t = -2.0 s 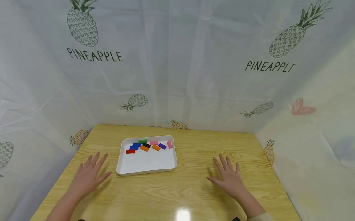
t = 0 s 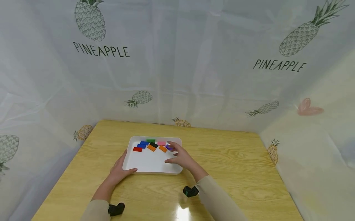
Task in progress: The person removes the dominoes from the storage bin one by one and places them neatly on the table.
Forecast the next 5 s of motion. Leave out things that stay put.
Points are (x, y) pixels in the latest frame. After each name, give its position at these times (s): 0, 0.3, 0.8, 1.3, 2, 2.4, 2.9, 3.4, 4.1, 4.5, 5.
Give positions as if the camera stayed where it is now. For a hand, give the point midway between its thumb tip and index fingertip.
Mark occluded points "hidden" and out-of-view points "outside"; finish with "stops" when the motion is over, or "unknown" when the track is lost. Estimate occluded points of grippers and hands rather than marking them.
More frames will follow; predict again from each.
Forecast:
orange domino: (163, 149) (163, 149) (162, 149) (160, 151) (161, 151) (161, 151) (160, 154) (161, 154) (175, 151) (186, 147) (189, 150)
right hand: (166, 153) (163, 153) (160, 153) (160, 156) (160, 154) (159, 154) (157, 158) (158, 157) (172, 154) (184, 149) (189, 152)

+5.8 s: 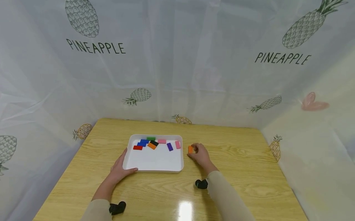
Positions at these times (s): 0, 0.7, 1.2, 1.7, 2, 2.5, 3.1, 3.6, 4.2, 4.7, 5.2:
pink domino: (178, 145) (178, 145) (178, 145) (177, 145) (178, 145) (178, 144) (177, 145) (178, 143) (185, 143) (194, 146) (197, 150)
right hand: (190, 152) (190, 149) (181, 146) (177, 147) (177, 147) (176, 148) (176, 148) (178, 144) (185, 144) (194, 147) (197, 152)

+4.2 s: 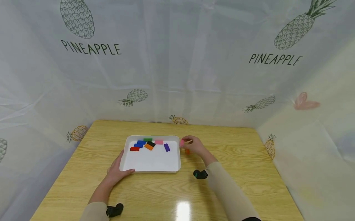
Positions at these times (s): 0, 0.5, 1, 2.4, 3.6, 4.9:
pink domino: (182, 143) (190, 146) (193, 150) stops
right hand: (182, 144) (190, 147) (193, 152) (193, 152) (193, 152) (177, 144)

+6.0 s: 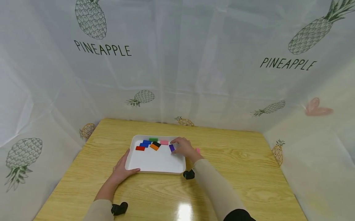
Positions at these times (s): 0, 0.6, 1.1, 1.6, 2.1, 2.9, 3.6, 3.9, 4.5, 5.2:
purple domino: (172, 148) (172, 148) (173, 148) (178, 147) (188, 148) (201, 150) (205, 152) stops
right hand: (171, 150) (170, 151) (171, 151) (176, 150) (186, 150) (200, 152) (204, 154) stops

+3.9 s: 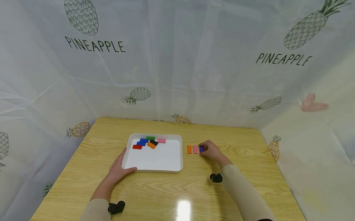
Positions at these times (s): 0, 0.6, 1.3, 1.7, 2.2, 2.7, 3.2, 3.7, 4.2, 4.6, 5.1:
right hand: (200, 152) (200, 152) (200, 151) (191, 144) (175, 144) (161, 146) (148, 149) (141, 150) stops

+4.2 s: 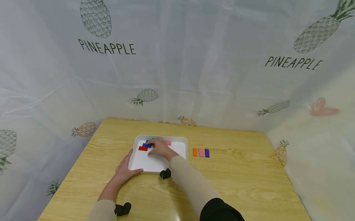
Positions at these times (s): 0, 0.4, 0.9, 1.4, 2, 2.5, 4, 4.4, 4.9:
blue domino: (147, 145) (147, 146) (147, 150) (145, 154) (149, 156) (153, 156) (187, 158) (199, 159) (207, 158)
red domino: (143, 149) (143, 149) (141, 152) (138, 157) stops
right hand: (145, 151) (146, 151) (146, 153) (146, 156) (151, 158) (155, 157) (187, 157) (198, 157) (209, 159)

